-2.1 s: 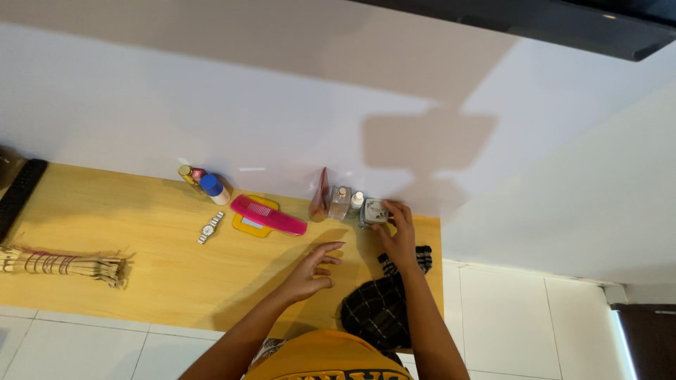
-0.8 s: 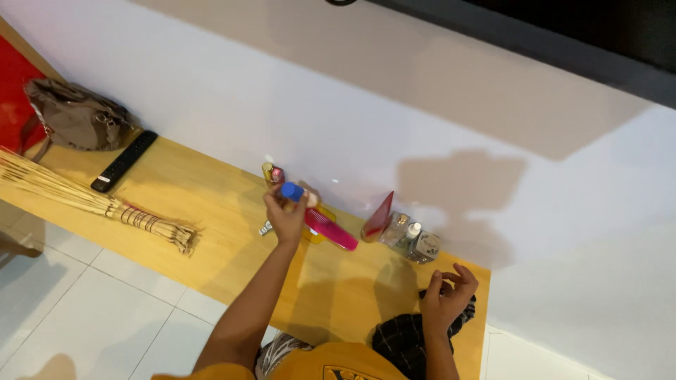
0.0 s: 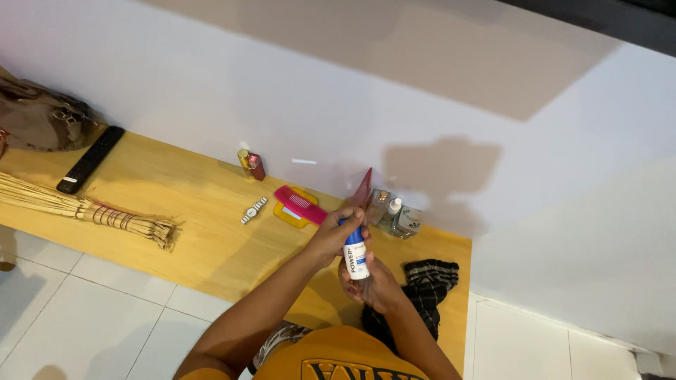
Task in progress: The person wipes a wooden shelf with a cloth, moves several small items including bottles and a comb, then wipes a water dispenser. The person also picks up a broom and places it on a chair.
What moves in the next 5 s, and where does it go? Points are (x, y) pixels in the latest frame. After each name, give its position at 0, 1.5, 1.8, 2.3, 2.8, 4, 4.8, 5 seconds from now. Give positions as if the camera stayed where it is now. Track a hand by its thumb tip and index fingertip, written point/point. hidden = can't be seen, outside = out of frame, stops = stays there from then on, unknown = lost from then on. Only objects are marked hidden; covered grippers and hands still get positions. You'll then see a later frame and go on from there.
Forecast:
white deodorant bottle with blue cap: (354, 251) (388, 257) (384, 261) (386, 250) (375, 242) (380, 262) stops
black checked cloth: (416, 299) (347, 304) (349, 302) (349, 296) (362, 285) (351, 291) stops
left hand: (361, 214)/(364, 225) (386, 238)/(388, 247) (388, 231)/(392, 252) (385, 218)/(394, 241) (366, 193)/(383, 216) (385, 218)/(392, 243) (396, 228)/(395, 253) (385, 213)/(393, 241)
right hand: (375, 251)/(344, 264) (379, 273)/(371, 258) (372, 283)/(369, 258) (372, 276)/(379, 247) (401, 247)/(402, 248) (394, 252)/(377, 234) (362, 273)/(369, 243) (403, 254)/(380, 237)

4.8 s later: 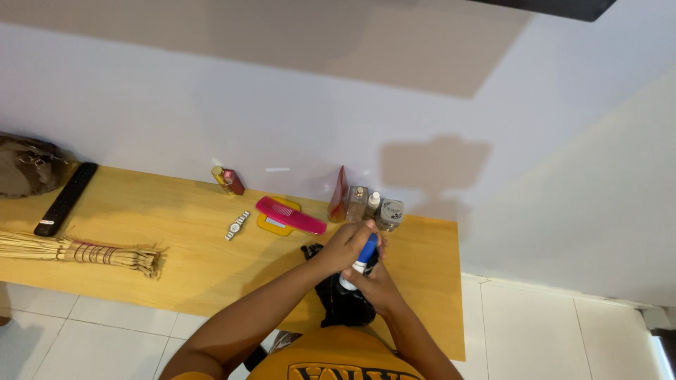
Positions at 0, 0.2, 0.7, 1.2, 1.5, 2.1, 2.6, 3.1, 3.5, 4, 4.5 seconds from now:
white deodorant bottle with blue cap: (360, 260) (360, 257) (358, 257) (360, 261) (354, 250) (358, 251) (358, 240) (357, 249) (359, 254) (366, 257) (356, 246)
left hand: (371, 221)/(376, 246) (360, 208)/(372, 234) (366, 213)/(374, 236) (370, 229)/(373, 243) (371, 219)/(372, 229) (376, 223)/(375, 232) (371, 212)/(374, 228) (378, 221)/(374, 233) (370, 226)/(373, 240) (374, 234)/(378, 243) (372, 227)/(368, 233)
right hand: (347, 270)/(352, 241) (384, 246)/(363, 232) (368, 256)/(354, 241) (380, 246)/(356, 246) (370, 252)/(361, 236) (358, 258)/(367, 229) (375, 251)/(358, 235) (360, 261)/(357, 241) (378, 248)/(355, 250) (384, 250)/(357, 250) (366, 252)/(354, 241)

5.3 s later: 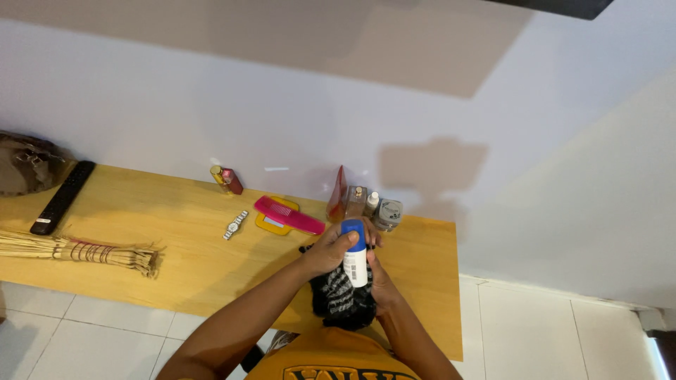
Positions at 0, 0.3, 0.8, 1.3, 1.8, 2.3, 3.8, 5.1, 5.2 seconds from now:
white deodorant bottle with blue cap: (355, 253) (352, 231) (343, 234) (420, 232) (410, 213) stops
red cosmetic tube: (232, 180) (232, 180) (232, 180) (232, 180) (232, 180) (232, 180) (266, 215) (434, 218) (432, 213)
gold cosmetic tube: (220, 177) (220, 177) (220, 177) (220, 177) (220, 177) (220, 177) (244, 220) (351, 248) (349, 248)
left hand: (357, 233)/(365, 240) (365, 227)/(365, 227) (336, 208)/(351, 221) (367, 250)/(370, 251) (360, 265)/(361, 272) (352, 248)/(356, 252) (260, 218)/(267, 212) (362, 240)/(373, 241) (362, 240)/(373, 240)
right hand: (373, 249)/(342, 252) (359, 245)/(363, 225) (345, 289)/(348, 260) (412, 236)/(420, 231) (402, 224)/(415, 212) (414, 232)/(427, 222) (292, 247)/(294, 241) (448, 206)/(446, 206) (440, 204)/(441, 202)

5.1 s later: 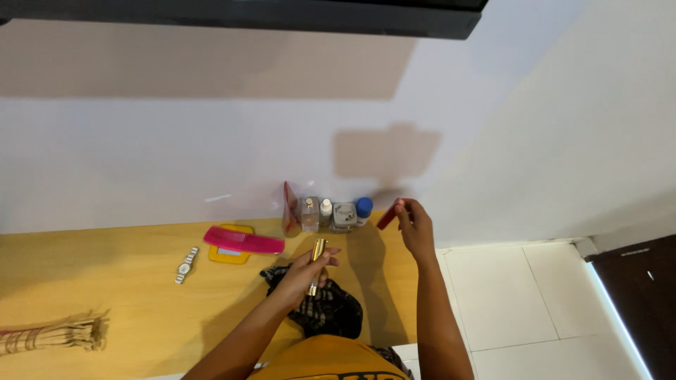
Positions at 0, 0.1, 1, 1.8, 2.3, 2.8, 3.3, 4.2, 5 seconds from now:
black checked cloth: (322, 307) (322, 307) (322, 307) (322, 307) (322, 307) (322, 307) (292, 310) (318, 314) (315, 311)
gold cosmetic tube: (316, 265) (314, 265) (324, 264) (385, 234) (394, 210) stops
left hand: (326, 254)/(337, 251) (326, 253)/(336, 250) (334, 257)/(341, 250) (344, 242)/(352, 232) (331, 254)/(347, 254) (308, 263)/(311, 253) (241, 268)/(237, 232) (252, 261)/(239, 228) (207, 271)/(209, 253)
right hand: (401, 203)/(399, 202) (392, 202)/(394, 198) (381, 219)/(385, 204) (378, 242)/(379, 232) (387, 218)/(395, 208) (386, 244)/(393, 235) (285, 335)/(278, 293) (298, 322)/(310, 291) (302, 312)/(312, 286)

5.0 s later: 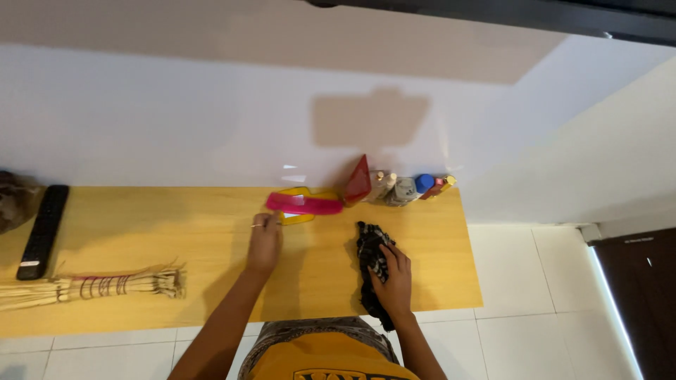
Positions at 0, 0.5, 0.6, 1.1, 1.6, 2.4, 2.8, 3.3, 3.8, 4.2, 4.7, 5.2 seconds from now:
black checked cloth: (374, 269) (424, 269) (433, 267) (303, 275) (230, 257) (221, 226) (221, 294) (320, 311) (312, 313) (268, 253) (193, 215) (131, 302)
straw stick broom: (84, 287) (84, 287) (84, 287) (84, 287) outside outside outside outside outside outside outside outside
left hand: (277, 227)/(278, 210) (389, 220)/(392, 212) (388, 218)/(390, 210) (248, 266)/(240, 254) (147, 307)/(90, 323) outside outside outside outside outside outside outside
right hand: (372, 268)/(383, 246) (423, 268)/(444, 249) (432, 267)/(450, 247) (296, 289)/(284, 270) (214, 275)/(198, 259) (195, 246)/(187, 222) (221, 315)/(192, 314) (321, 330)/(301, 326) (306, 330)/(286, 326) (263, 282)/(247, 263) (159, 257)/(158, 219) (108, 338)/(72, 335)

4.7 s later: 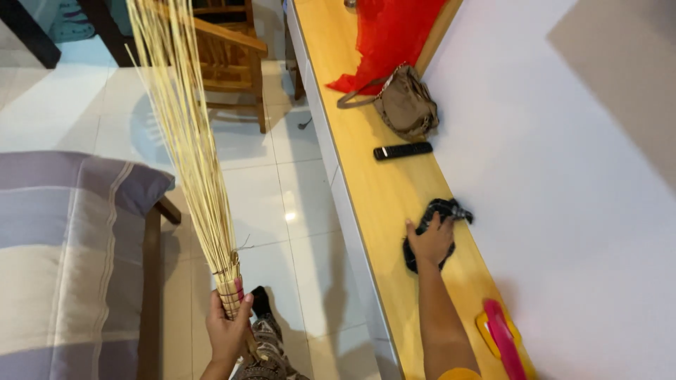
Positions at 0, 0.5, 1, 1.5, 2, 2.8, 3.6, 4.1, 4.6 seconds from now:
black checked cloth: (435, 232) (365, 212) (339, 95) (338, 41) (338, 41) (338, 41) (338, 41) (338, 41) (329, 60)
straw stick broom: (193, 158) (228, 48) outside outside outside (168, 8) (167, 16) (167, 16) hidden
left hand: (250, 295)/(239, 290) (256, 151)/(249, 150) (253, 73)/(253, 74) (258, 42)/(254, 44) outside (179, 2)/outside outside (262, 2)/(265, 1) (335, 30)/(338, 28)
right hand: (408, 221)/(437, 212) (351, 209)/(351, 188) (337, 75)/(337, 59) (279, 19)/(284, 10) outside (189, 30)/(187, 24) (216, 37)/(216, 33) (281, 15)/(281, 14) (316, 60)/(329, 50)

